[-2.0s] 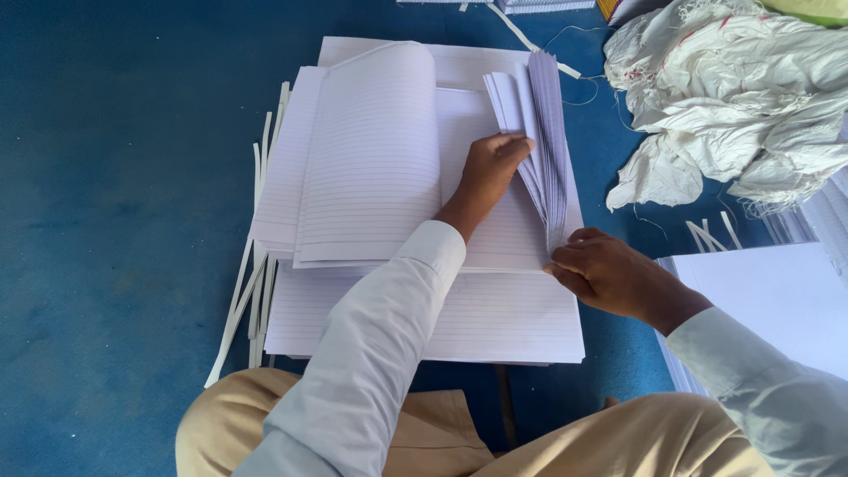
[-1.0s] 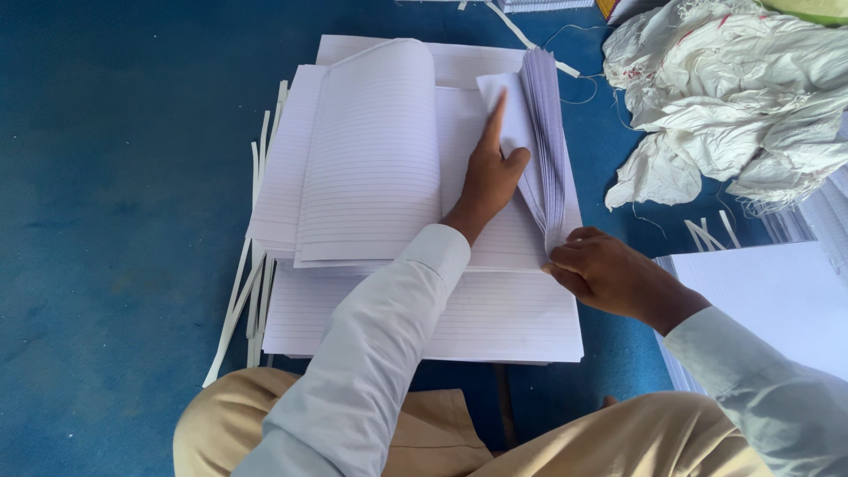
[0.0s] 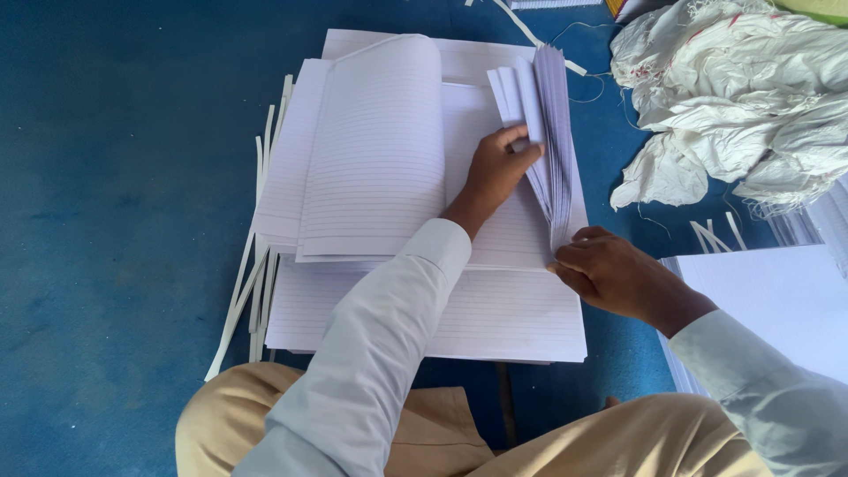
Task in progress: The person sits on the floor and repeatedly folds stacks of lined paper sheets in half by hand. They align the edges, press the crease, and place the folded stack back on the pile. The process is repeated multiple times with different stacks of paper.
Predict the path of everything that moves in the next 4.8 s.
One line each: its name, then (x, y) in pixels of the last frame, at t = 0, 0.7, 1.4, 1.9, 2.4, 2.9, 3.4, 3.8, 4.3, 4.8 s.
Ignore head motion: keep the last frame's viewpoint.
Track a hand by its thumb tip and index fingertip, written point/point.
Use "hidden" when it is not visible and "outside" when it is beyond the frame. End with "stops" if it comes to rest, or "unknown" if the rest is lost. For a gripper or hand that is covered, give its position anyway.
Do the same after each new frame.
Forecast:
left hand: (543, 147)/(531, 122) (546, 141)/(541, 129) (532, 147)/(517, 137) (550, 131)/(545, 128) (549, 134)/(540, 124) (541, 145)/(535, 160) (540, 145)/(530, 162) (532, 141)/(531, 123) (545, 135)/(543, 133) (532, 150)/(508, 91)

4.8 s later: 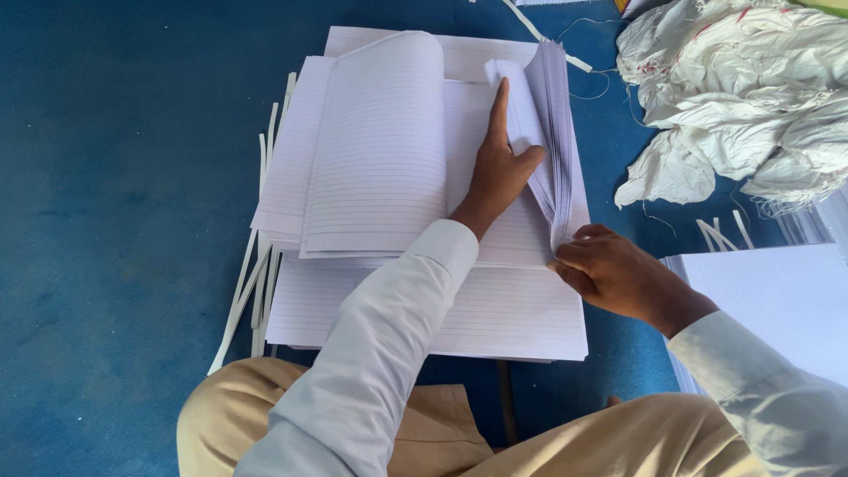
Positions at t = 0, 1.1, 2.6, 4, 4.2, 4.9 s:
left hand: (535, 147)/(511, 88) (551, 135)/(535, 115) (547, 139)/(550, 134) (552, 129)/(544, 122) (553, 129)/(543, 120) (539, 138)/(535, 106)

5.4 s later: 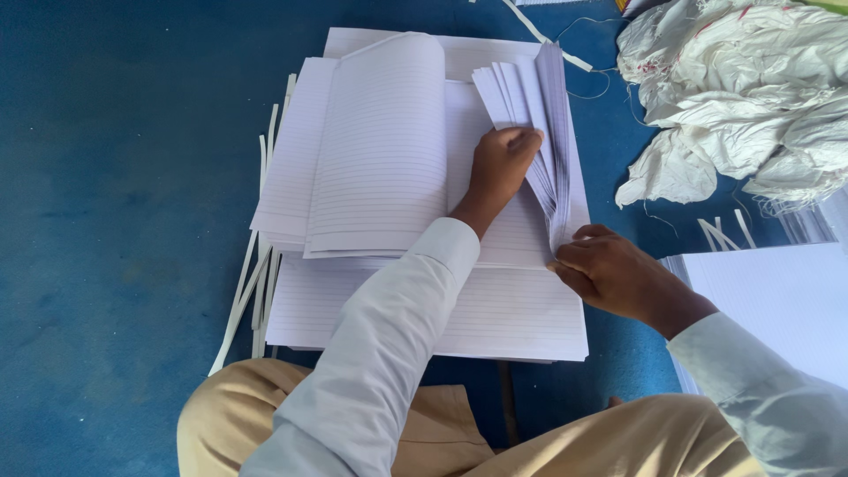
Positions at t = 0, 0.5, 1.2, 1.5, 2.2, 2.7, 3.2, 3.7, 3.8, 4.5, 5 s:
left hand: (542, 132)/(534, 148) (545, 141)/(537, 150) (546, 128)/(543, 125) (549, 128)/(544, 123) stops

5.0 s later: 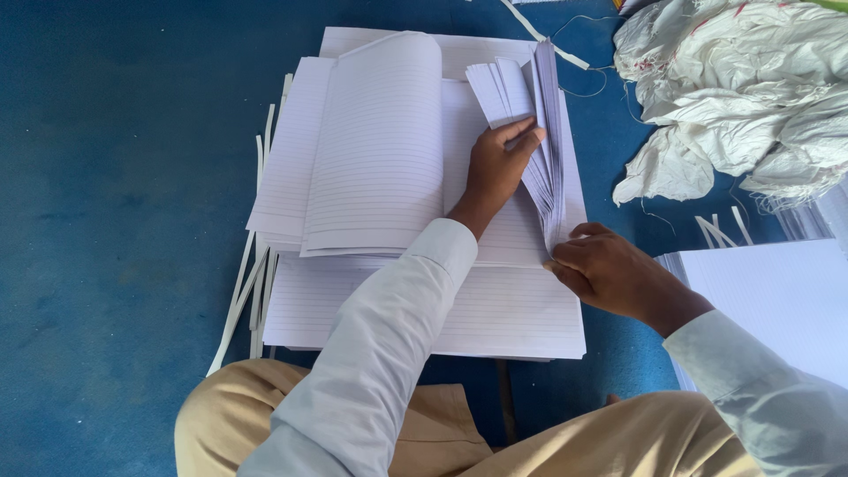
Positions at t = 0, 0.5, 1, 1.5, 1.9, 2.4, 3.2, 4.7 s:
left hand: (543, 133)/(536, 119) (535, 135)/(538, 119) (550, 135)/(539, 122) (537, 146)/(521, 95) (533, 144)/(534, 114) (529, 143)/(532, 114) (553, 136)/(537, 119) (530, 142)/(523, 96)

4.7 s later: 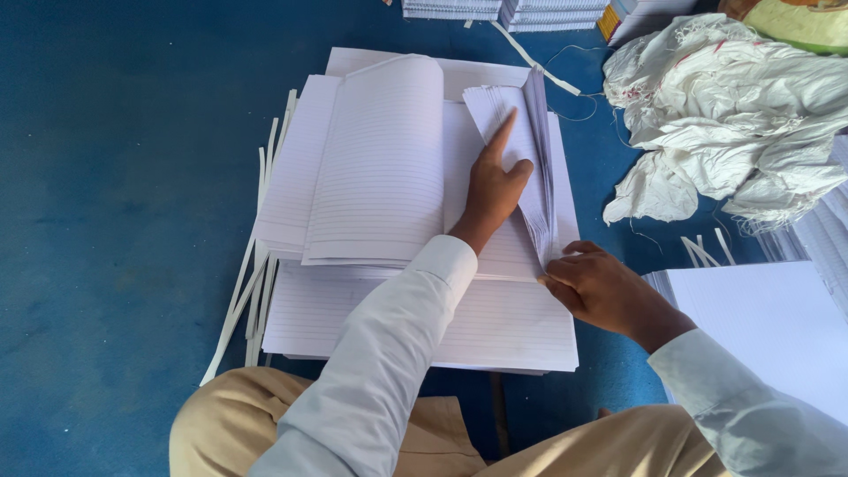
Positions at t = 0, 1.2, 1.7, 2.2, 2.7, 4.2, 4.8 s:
left hand: (524, 162)/(517, 117) (542, 160)/(533, 142) (531, 159)/(536, 136) (543, 155)/(536, 139) (543, 157)/(536, 139) (537, 152)/(534, 161) (527, 154)/(512, 140)

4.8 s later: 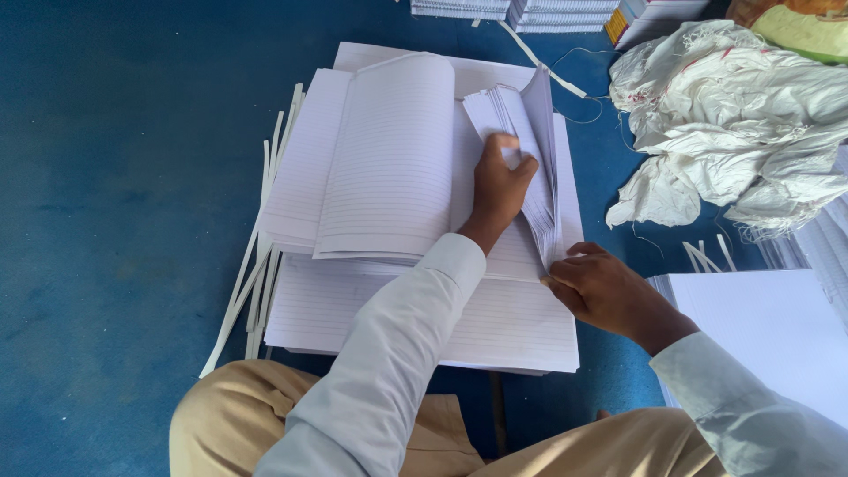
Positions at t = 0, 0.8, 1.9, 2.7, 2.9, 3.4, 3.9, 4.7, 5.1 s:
left hand: (531, 155)/(516, 141) (562, 158)/(537, 143) (545, 160)/(541, 143) (535, 161)/(537, 140) (557, 158)/(537, 144) stops

